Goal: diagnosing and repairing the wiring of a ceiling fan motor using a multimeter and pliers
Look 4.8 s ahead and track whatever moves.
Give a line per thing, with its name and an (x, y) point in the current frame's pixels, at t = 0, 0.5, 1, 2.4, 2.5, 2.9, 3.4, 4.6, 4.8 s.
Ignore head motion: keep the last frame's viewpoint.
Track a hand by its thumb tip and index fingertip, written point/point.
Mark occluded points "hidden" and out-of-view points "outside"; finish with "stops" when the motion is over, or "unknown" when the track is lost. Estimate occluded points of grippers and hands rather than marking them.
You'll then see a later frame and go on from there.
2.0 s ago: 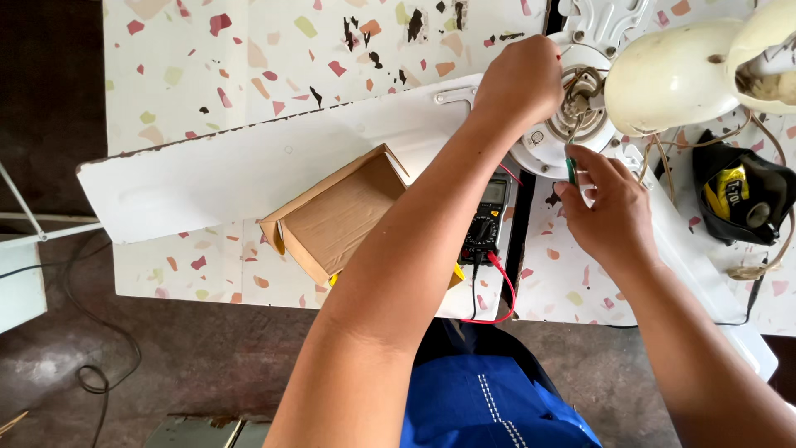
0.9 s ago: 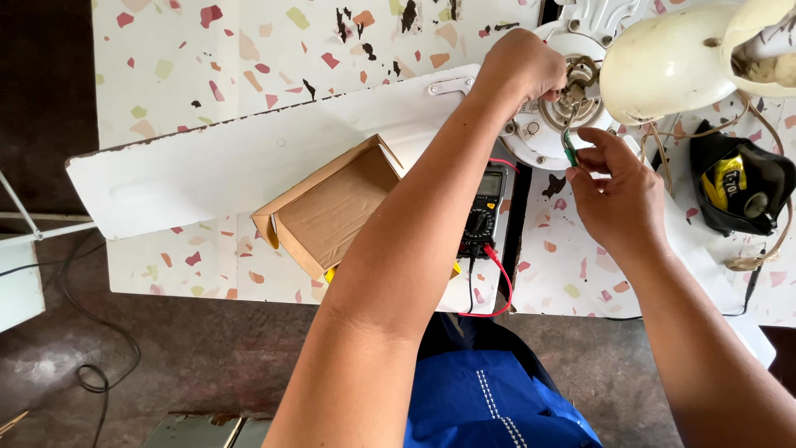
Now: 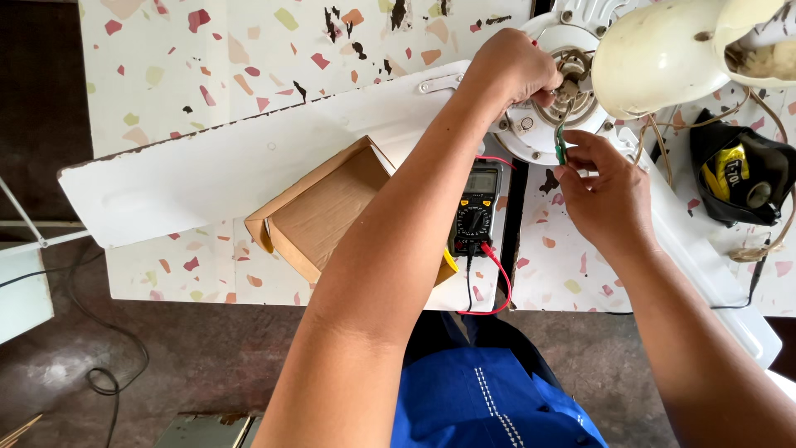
red multimeter probe: (535, 42) (542, 51) (550, 103) (526, 107) (523, 104) (519, 114) hidden (602, 246) (607, 248)
green fan wires: (561, 146) (577, 141) (617, 129) (605, 144) stops
left hand: (544, 86)/(545, 90) (555, 79)/(535, 70) (565, 132)/(568, 146) (580, 121)/(566, 122) (581, 118)/(568, 121) (576, 118)/(569, 129) (717, 260)/(655, 207) (593, 306)/(575, 294) (588, 212)/(576, 208)
right hand: (566, 169)/(564, 137) (585, 162)/(593, 130) (625, 146)/(627, 131) (573, 136)/(569, 140) (572, 133)/(569, 140) (602, 177)/(585, 185) (647, 262)/(583, 269) (611, 297)/(620, 270) (605, 300)/(611, 274)

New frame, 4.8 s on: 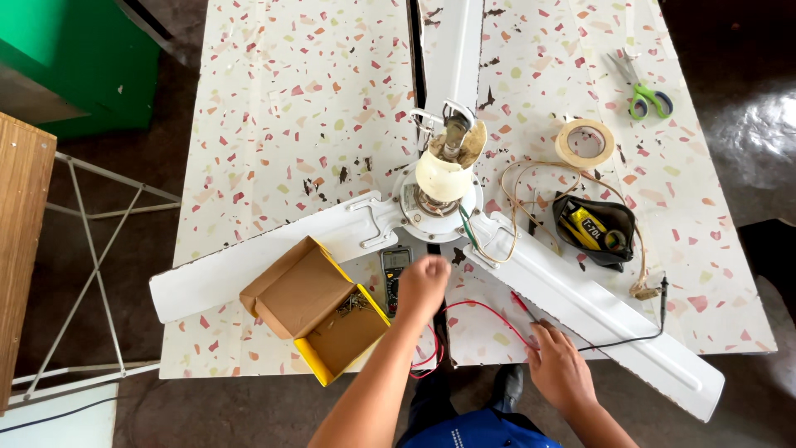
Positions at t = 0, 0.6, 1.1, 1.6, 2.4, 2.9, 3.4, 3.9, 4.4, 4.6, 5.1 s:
left hand: (445, 264)/(448, 266) (435, 204)/(440, 219) (432, 210)/(431, 219) (438, 231)/(431, 213) (437, 252)/(436, 216) (410, 244)/(416, 208) (420, 249)/(437, 228) (412, 230)/(416, 228) (408, 212)/(411, 196) (410, 213)/(420, 199) (429, 197)/(421, 211)
right hand: (531, 350)/(534, 328) (528, 357)/(532, 333) (526, 355)/(531, 333) (526, 358)/(531, 337) (527, 360)/(532, 338) (528, 360)/(532, 338) (524, 356)/(532, 338) (512, 353)/(518, 336) (523, 370)/(523, 353) (519, 369)/(518, 351) (517, 367)/(517, 352)

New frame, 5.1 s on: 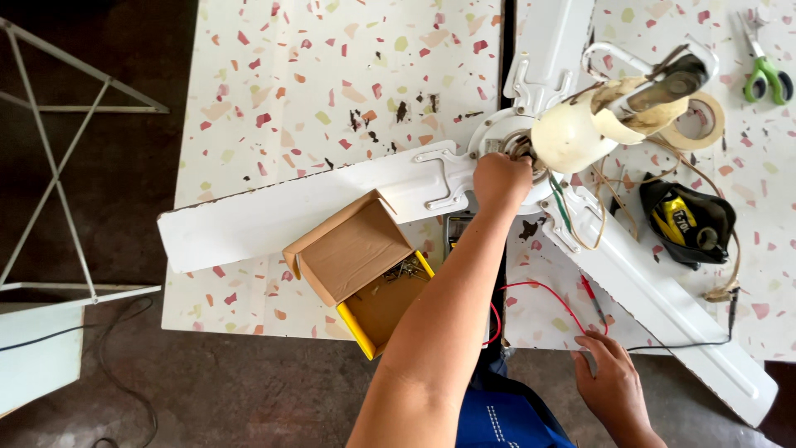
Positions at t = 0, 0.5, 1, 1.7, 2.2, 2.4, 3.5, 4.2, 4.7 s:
left hand: (526, 160)/(517, 176) (518, 173)/(524, 173) (522, 160)/(529, 180) (529, 168)/(532, 177) (526, 179)/(532, 183) (527, 173)/(530, 176) (527, 172)/(523, 174) (526, 174)/(525, 179) (611, 278)/(563, 255)
right hand: (579, 357)/(578, 341) (578, 357)/(577, 342) (570, 350)/(570, 339) (567, 350)/(567, 338) (557, 329)/(555, 318) (555, 284)/(547, 274) (530, 182)/(528, 185) (532, 190)/(529, 192) (619, 318)/(629, 278)

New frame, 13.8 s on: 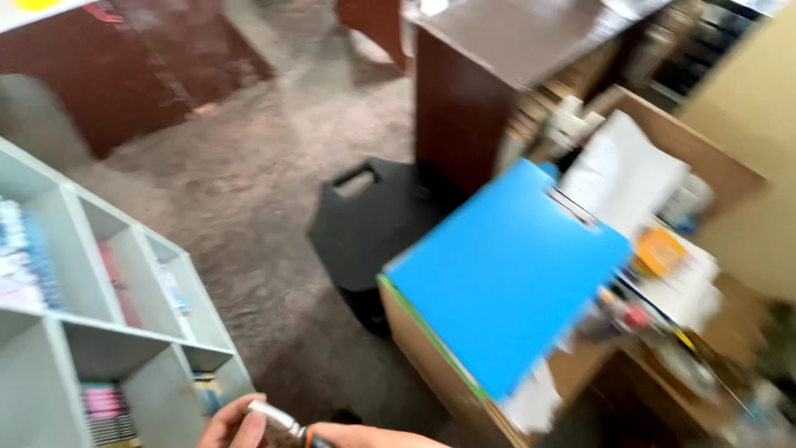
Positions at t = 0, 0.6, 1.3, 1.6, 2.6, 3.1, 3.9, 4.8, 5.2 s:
orange and black pliers: hidden (219, 174) outside outside outside outside outside outside outside

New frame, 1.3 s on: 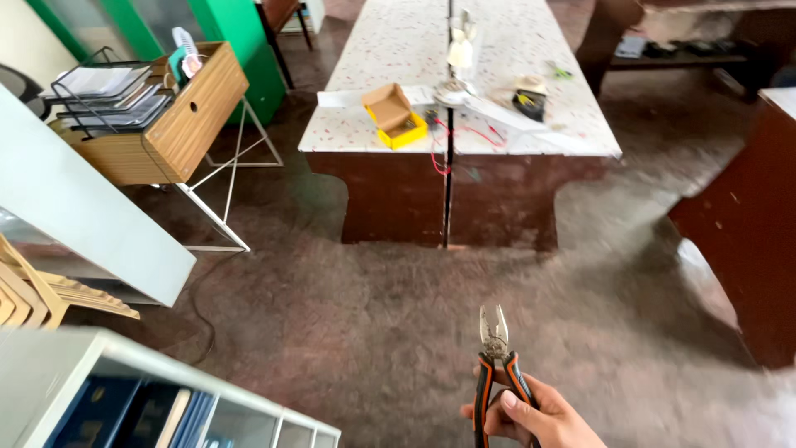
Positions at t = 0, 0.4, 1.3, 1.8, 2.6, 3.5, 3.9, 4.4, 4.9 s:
orange and black pliers: (499, 363) (465, 207) (454, 99) (464, 93) (460, 88) (455, 91) (452, 82) stops
right hand: (505, 397)/(478, 375) (467, 221)/(470, 232) (454, 101)/(459, 105) (462, 94)/(461, 101) (459, 92)/(460, 95) (451, 91)/(453, 99) (449, 83)/(445, 89) stops

